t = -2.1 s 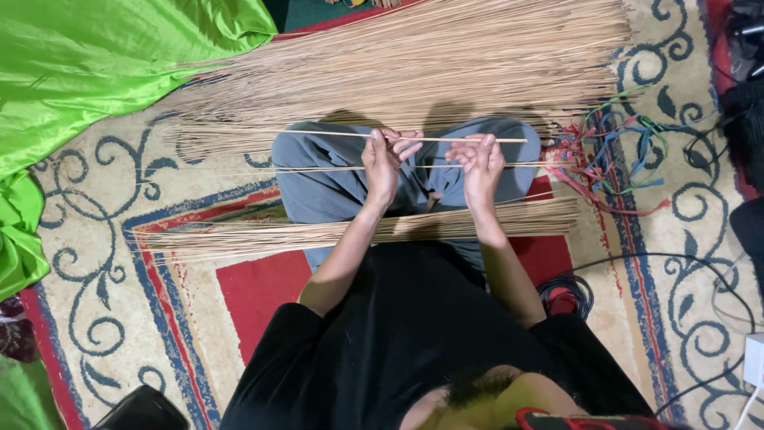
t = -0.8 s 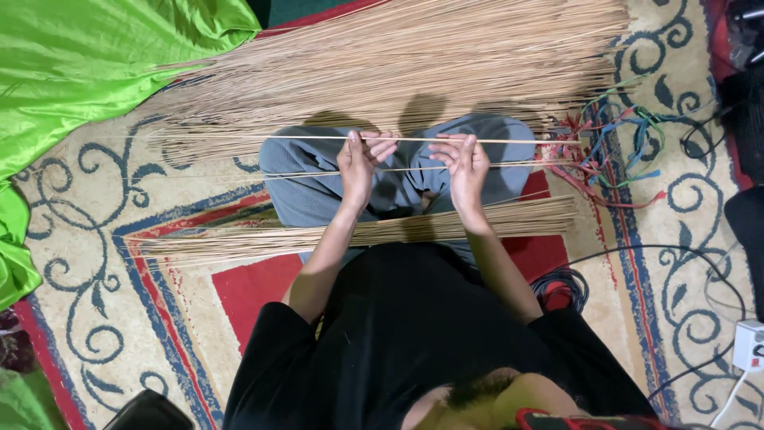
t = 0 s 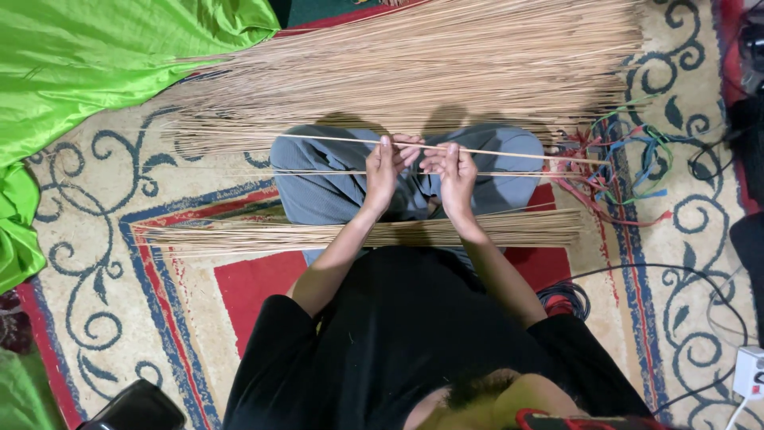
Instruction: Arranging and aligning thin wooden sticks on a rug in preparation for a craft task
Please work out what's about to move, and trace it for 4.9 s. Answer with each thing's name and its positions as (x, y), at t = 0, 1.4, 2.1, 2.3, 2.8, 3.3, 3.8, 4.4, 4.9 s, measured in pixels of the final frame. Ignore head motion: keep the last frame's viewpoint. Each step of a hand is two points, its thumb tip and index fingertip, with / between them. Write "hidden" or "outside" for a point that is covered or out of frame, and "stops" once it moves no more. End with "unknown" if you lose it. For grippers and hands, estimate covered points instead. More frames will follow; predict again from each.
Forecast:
thin wooden stick: (394, 143) (441, 147) (445, 143) (445, 144) (418, 148) (400, 179) (398, 177) (389, 174) (389, 174)
left hand: (380, 135)/(404, 136) (364, 139)/(388, 147) (323, 132)/(353, 141) (314, 128)/(344, 139) (306, 133)/(324, 132) (337, 175)/(339, 178) (340, 166)/(342, 181) (395, 90)/(393, 91) (382, 75)/(389, 68)
right hand: (457, 143)/(442, 142) (461, 143)/(446, 148) (493, 139)/(478, 145) (498, 138)/(483, 145) (489, 146)/(475, 151) (490, 174)/(475, 175) (487, 165)/(470, 182) (439, 80)/(444, 81) (434, 74)/(430, 69)

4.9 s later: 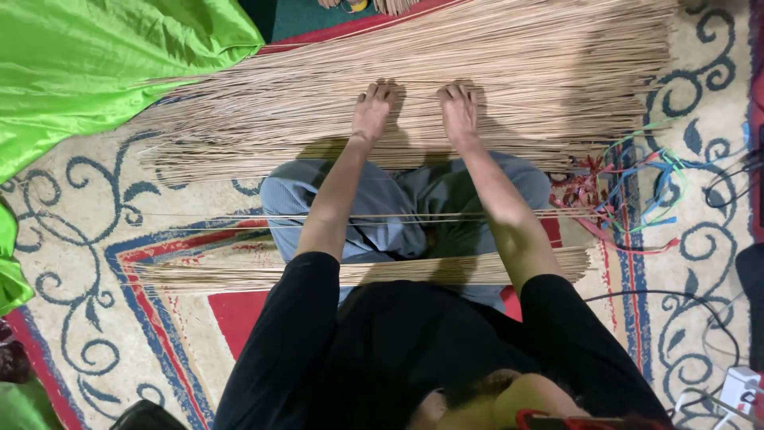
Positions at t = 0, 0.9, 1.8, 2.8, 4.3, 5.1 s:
thin wooden stick: hidden (358, 114) (267, 223) (253, 207) (314, 210) (346, 200)
left hand: (384, 103)/(393, 95) (381, 114)/(364, 116) (375, 202)/(384, 196) (427, 212)/(447, 212) (393, 206)/(412, 200) (358, 199)/(377, 202)
right hand: (442, 100)/(438, 93) (471, 110)/(485, 117) (501, 199)/(492, 200) (489, 211)/(467, 215) (449, 212)/(439, 204) (489, 196)/(468, 196)

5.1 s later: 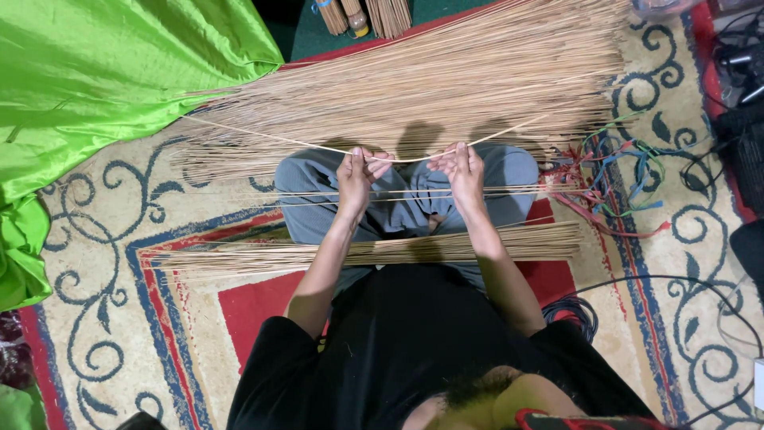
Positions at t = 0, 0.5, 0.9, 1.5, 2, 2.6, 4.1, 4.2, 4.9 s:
thin wooden stick: (344, 152) (355, 154) (381, 155) (390, 159) (401, 164) (399, 162) (369, 164) (363, 169) (382, 201)
left hand: (354, 150)/(371, 154) (364, 150)/(381, 151) (329, 159)/(349, 154) (337, 159)/(358, 159) (341, 161)/(360, 161) (317, 159)/(336, 159) (341, 159)/(351, 153) (340, 161)/(351, 156) (351, 194)/(359, 203)
right hand: (465, 144)/(448, 148) (452, 149)/(438, 147) (472, 145)/(455, 145) (477, 145)/(460, 148) (453, 153)/(439, 156) (471, 149)/(461, 152) (496, 150)/(491, 146) (496, 153)/(493, 149) (502, 190)/(502, 189)

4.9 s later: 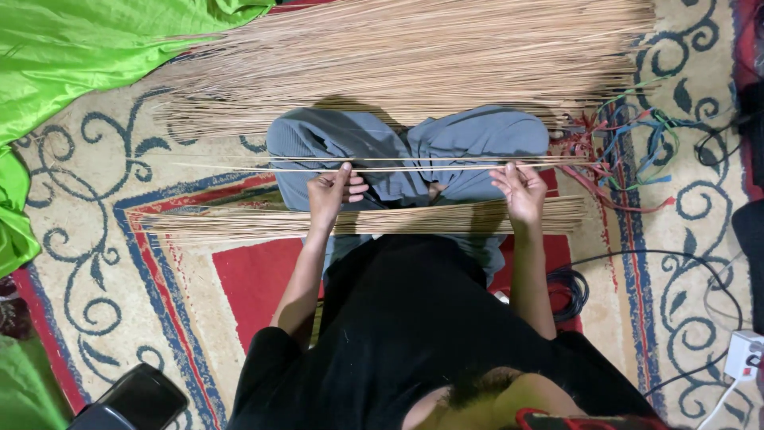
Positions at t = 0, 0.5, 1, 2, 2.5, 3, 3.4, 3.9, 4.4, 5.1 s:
thin wooden stick: hidden hidden hidden hidden hidden (377, 79) (356, 101) (300, 126) (282, 123) (295, 99)
left hand: (348, 164)/(357, 173) (360, 161)/(361, 171) (368, 132)/(367, 138) (363, 75)/(378, 58) (377, 55)/(374, 63) (357, 81)/(338, 87) (295, 103)/(287, 93) (404, 122)/(403, 109) (393, 118)/(409, 114) (396, 119)/(417, 124)
right hand: (510, 164)/(510, 163) (503, 161)/(498, 165) (501, 135)/(499, 140) (461, 63)/(451, 54) (462, 43)/(463, 43) (476, 81)/(496, 96) (547, 101)/(555, 100) (463, 121)/(463, 116) (479, 120)/(469, 115) (493, 121)/(471, 124)

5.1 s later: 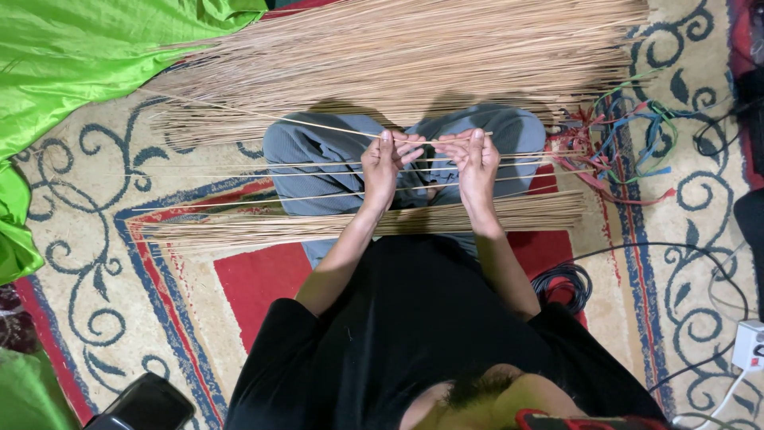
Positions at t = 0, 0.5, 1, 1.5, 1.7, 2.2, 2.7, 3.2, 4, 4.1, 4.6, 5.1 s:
thin wooden stick: (282, 118) (306, 136) (331, 126) (350, 133) (352, 132) (364, 137) (383, 135) (390, 140) (408, 134) (408, 141) (413, 141) (410, 134)
left hand: (385, 133)/(406, 137) (343, 130)/(367, 128) (366, 131)/(389, 137) (381, 130)/(401, 130) (356, 131)/(377, 126) (353, 134)/(374, 134) (350, 133)/(372, 131) (345, 131)/(371, 134) (307, 128)/(338, 133) (305, 128)/(336, 134) (283, 135)/(317, 141) (330, 135)/(333, 126)
right hand: (482, 132)/(460, 135) (508, 125)/(487, 121) (484, 130)/(460, 133) (470, 132)/(449, 132) (478, 130)/(456, 130) (484, 128)/(461, 132) (470, 130)/(448, 132) (479, 124)/(458, 130) (487, 121)/(465, 126) (484, 123)/(464, 128) (497, 125)/(477, 130) (491, 124)/(474, 128)

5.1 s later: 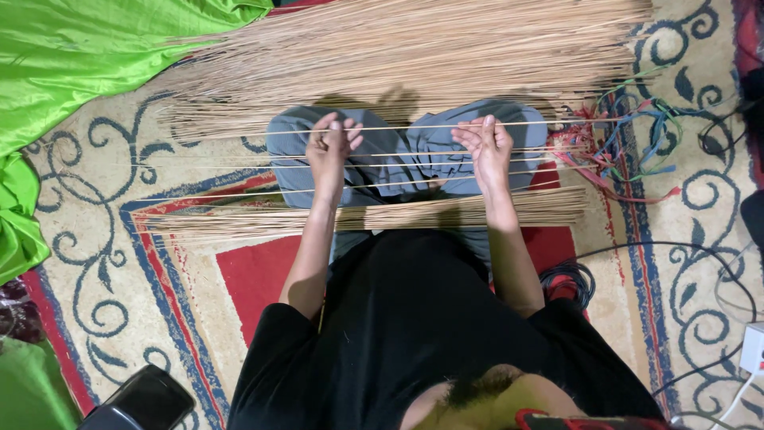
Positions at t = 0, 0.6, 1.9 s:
thin wooden stick: (412, 127) (403, 175) (401, 167)
left hand: (332, 126)/(335, 118) (326, 175)/(329, 175) (330, 165)/(332, 177)
right hand: (492, 117)/(475, 121) (497, 171)/(498, 167) (485, 157)/(479, 169)

